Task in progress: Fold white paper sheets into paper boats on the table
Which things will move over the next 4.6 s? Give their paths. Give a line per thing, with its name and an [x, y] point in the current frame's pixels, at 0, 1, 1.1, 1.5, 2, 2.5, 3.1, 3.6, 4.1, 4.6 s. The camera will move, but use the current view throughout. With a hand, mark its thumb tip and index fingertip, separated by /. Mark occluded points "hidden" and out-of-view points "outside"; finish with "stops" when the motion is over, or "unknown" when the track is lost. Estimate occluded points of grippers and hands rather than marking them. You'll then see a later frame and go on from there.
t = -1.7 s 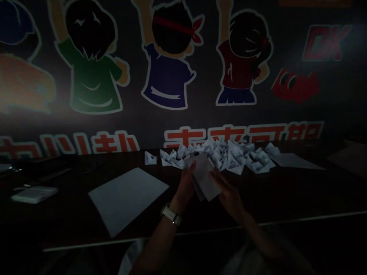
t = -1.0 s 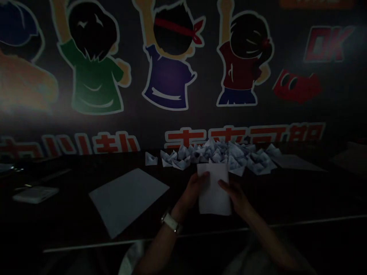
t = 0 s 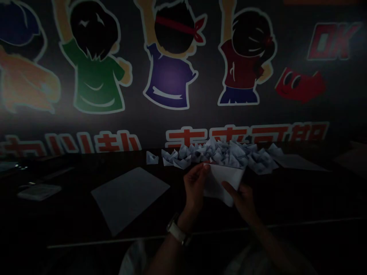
folded white paper sheet: [221, 183] [220, 184] [216, 187] [213, 186] [210, 202] [210, 203] [209, 216] [198, 183] [202, 181] [207, 178]
left hand: [208, 167]/[210, 165] [206, 165]/[209, 164] [203, 164]/[206, 164] [197, 164]/[199, 165] [218, 181]/[216, 176] [215, 172]/[213, 180] [213, 176]/[213, 182] [188, 156]/[190, 161] [190, 157]/[195, 161] [192, 160]/[199, 157]
right hand: [222, 183]/[222, 184] [221, 183]/[221, 186] [223, 182]/[221, 183] [224, 179]/[222, 182] [217, 187]/[215, 191] [215, 189]/[216, 194] [212, 186]/[214, 194] [223, 182]/[220, 187] [224, 181]/[220, 183] [228, 181]/[225, 182]

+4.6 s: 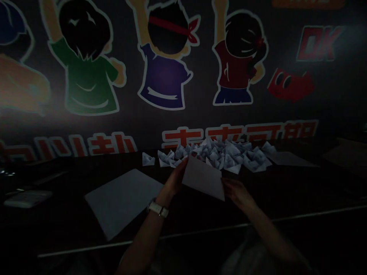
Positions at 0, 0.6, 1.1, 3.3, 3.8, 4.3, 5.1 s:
folded white paper sheet: [203, 178] [192, 192] [199, 198] [202, 197] stops
left hand: [187, 160]/[195, 157] [187, 170]/[189, 168] [193, 185]/[193, 183] unknown
right hand: [223, 180]/[221, 181] [220, 180]/[215, 179] [212, 180]/[207, 186] [204, 187]/[198, 184] [202, 189]/[198, 185] [203, 192]/[199, 183] [203, 192]/[199, 183]

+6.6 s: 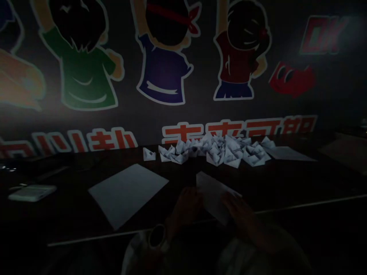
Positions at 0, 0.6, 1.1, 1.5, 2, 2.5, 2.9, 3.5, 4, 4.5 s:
folded white paper sheet: [216, 196] [212, 187] [211, 185] [211, 185] [211, 184] [210, 186] [213, 186] [213, 185] [214, 186] [216, 196]
left hand: [201, 200]/[203, 196] [214, 222]/[212, 201] [214, 225]/[213, 201] [212, 219]/[213, 207] [213, 223]/[214, 208] [208, 223]/[214, 200] [206, 221]/[214, 201] [210, 220]/[211, 197] [204, 201]/[209, 195] [209, 196]/[209, 193]
right hand: [224, 220]/[218, 199] [220, 184]/[219, 189] [216, 182]/[217, 183] [216, 182]/[217, 183] [216, 181]/[217, 182] [217, 181]/[213, 179] [225, 208]/[221, 190] [221, 215]/[217, 196] [214, 229]/[206, 207] [217, 225]/[207, 208]

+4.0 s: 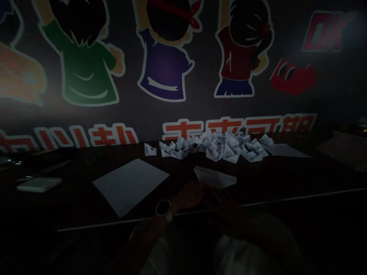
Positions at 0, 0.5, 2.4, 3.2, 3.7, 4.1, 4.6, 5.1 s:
folded white paper sheet: [213, 180] [215, 189] [208, 184] [209, 184] [210, 184] [210, 184] [207, 182] [206, 184]
right hand: [213, 218]/[205, 199] [216, 214]/[206, 200] [216, 188]/[213, 189] [217, 185]/[217, 185] [219, 185]/[219, 187] [220, 184]/[219, 186] [220, 184]/[218, 185] [218, 188]/[213, 180]

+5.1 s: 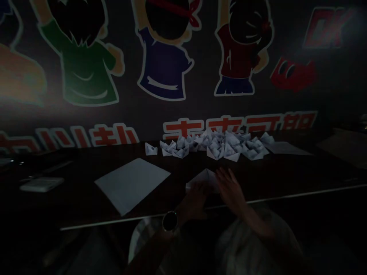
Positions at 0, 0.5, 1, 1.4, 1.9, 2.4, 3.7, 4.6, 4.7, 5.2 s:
left hand: [217, 217]/[214, 188] [217, 218]/[216, 188] [216, 216]/[215, 188] [195, 212]/[195, 187] [191, 189]/[191, 185] unknown
right hand: [219, 186]/[213, 178] [224, 204]/[227, 185] [217, 205]/[218, 184] [220, 204]/[218, 184] [223, 190]/[219, 189] [221, 188]/[220, 188] [224, 177]/[223, 178] [221, 196]/[225, 179] [222, 198]/[225, 179] [224, 203]/[227, 179]

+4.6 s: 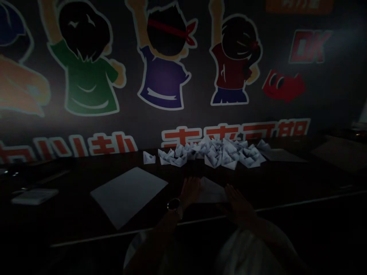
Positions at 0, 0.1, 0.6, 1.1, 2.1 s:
folded white paper sheet: [209, 192] [211, 193] [206, 192] [207, 210] [209, 193]
left hand: [202, 187]/[202, 184] [210, 192]/[214, 186] [199, 215]/[192, 193] [181, 224]/[189, 217] [209, 223]/[209, 197]
right hand: [220, 208]/[224, 189] [221, 209]/[224, 189] [223, 215]/[225, 189] [231, 217]/[225, 199] [218, 218]/[216, 206]

